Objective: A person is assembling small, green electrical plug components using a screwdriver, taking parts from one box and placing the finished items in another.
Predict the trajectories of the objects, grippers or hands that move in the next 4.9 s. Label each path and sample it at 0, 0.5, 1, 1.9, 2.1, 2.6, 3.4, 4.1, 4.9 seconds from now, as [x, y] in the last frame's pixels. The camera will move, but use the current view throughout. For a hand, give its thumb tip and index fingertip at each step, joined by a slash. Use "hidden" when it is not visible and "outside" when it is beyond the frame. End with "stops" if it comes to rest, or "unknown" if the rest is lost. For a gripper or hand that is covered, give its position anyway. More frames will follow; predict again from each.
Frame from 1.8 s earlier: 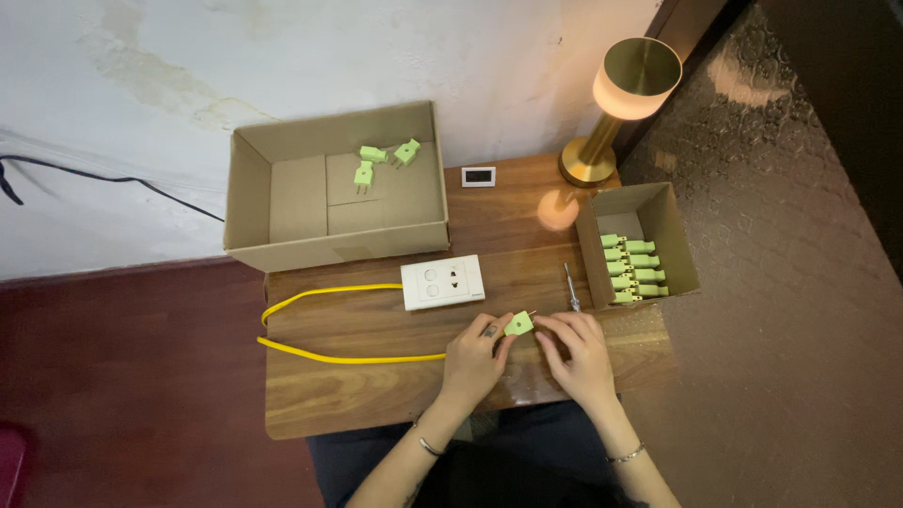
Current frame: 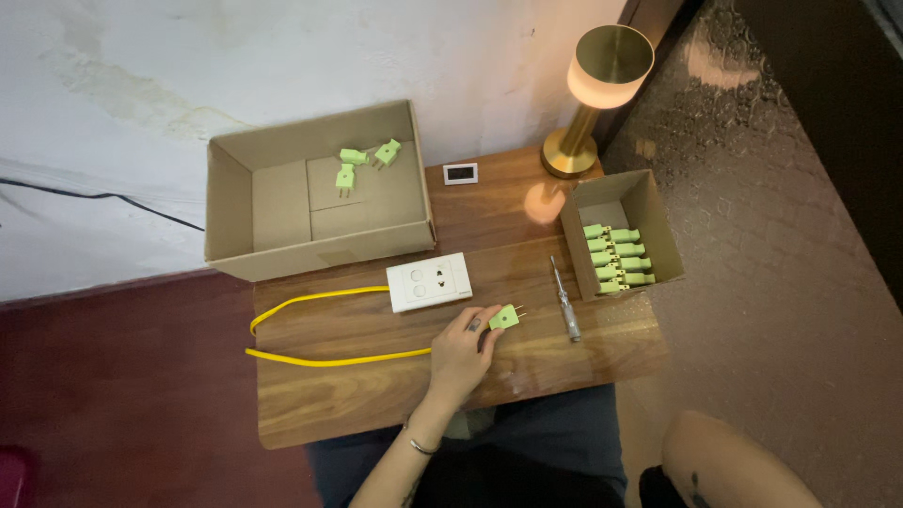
clear-handled screwdriver: [566, 303] [566, 303] [566, 303] [564, 301] [564, 301] [551, 334] [539, 329] [528, 326] [526, 323]

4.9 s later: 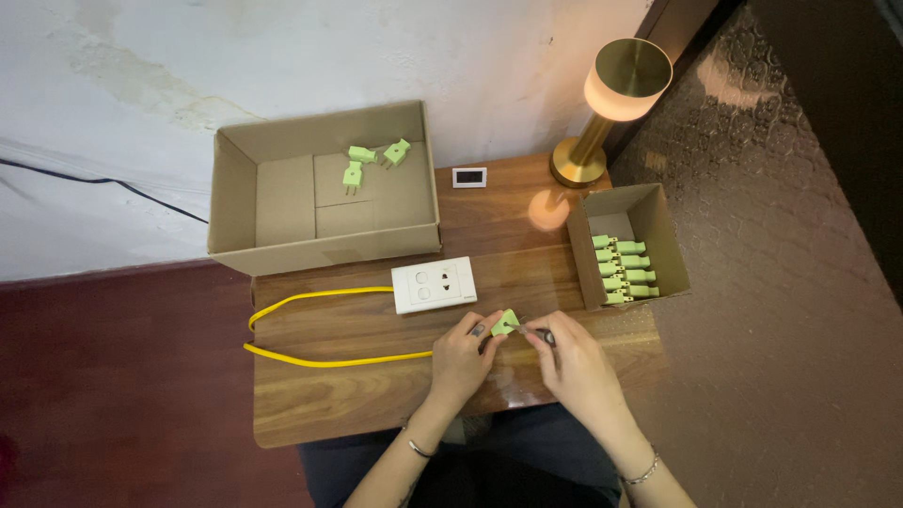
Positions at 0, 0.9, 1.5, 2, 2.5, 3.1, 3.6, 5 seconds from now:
right hand: [531, 338]/[529, 335] [538, 339]/[544, 335] [536, 341]/[541, 336] [542, 348]/[535, 343] [542, 343]/[542, 341] [542, 343]/[543, 339] [542, 342]/[543, 341] [551, 345]/[541, 335]

